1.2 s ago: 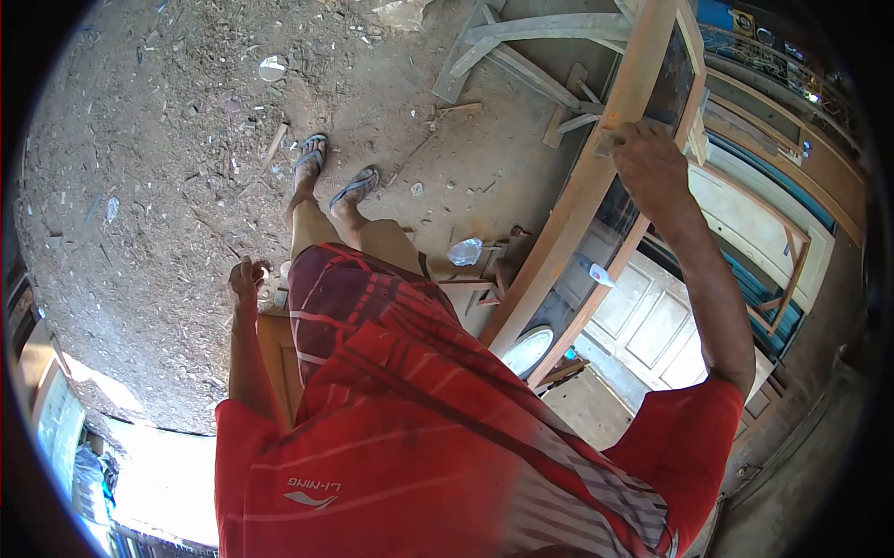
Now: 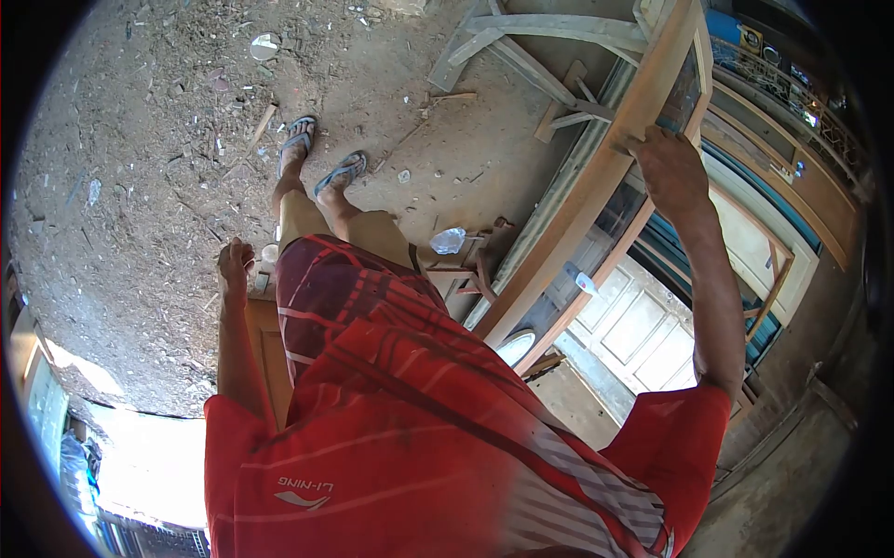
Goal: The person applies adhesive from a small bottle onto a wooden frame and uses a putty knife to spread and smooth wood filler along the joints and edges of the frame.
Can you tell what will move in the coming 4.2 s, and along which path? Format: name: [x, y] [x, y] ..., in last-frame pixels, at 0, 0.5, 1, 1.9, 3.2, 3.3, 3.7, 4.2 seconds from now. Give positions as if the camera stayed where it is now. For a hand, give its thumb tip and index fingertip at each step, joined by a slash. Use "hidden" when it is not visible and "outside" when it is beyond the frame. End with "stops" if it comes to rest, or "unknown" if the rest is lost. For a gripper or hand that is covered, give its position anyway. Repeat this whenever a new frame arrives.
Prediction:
metal putty knife: [626, 145] [619, 159] [632, 164] [616, 377] hidden hidden hidden [508, 452]
left hand: [232, 238]/[245, 244] [232, 234]/[243, 239] [225, 232]/[237, 237] [427, 164]/[415, 159] [551, 259]/[532, 231] [553, 262]/[533, 232] [550, 257]/[531, 224] [549, 249]/[530, 229]
right hand: [649, 161]/[643, 156] [642, 173]/[620, 153] [642, 173]/[631, 162] [601, 408]/[609, 395] [487, 419]/[494, 415] [485, 417]/[494, 413] [492, 421]/[494, 417] [507, 458]/[499, 459]

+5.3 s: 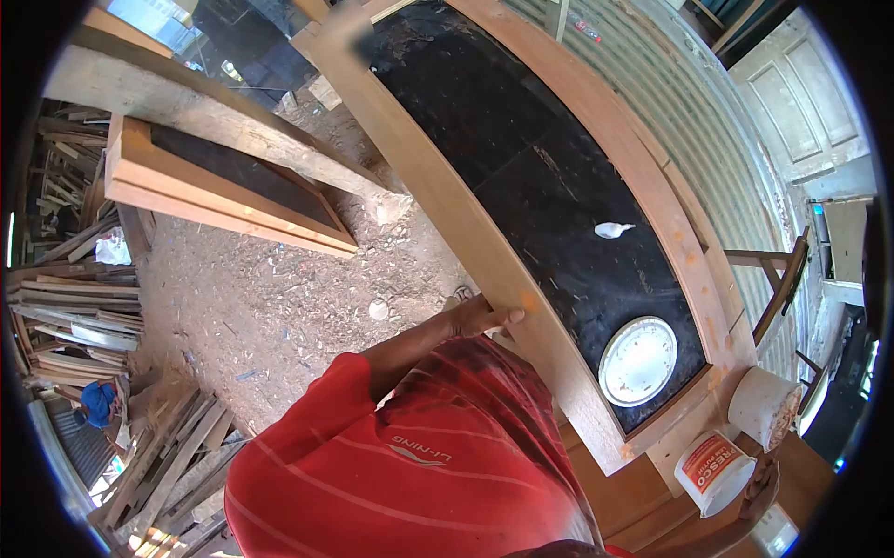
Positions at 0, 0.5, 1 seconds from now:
metal putty knife: hidden [782, 189] outside
left hand: [520, 316]/[528, 307] [427, 243]/[435, 245] [344, 52]/[331, 43]
right hand: [787, 451]/[782, 441] [788, 216]/[774, 197] outside

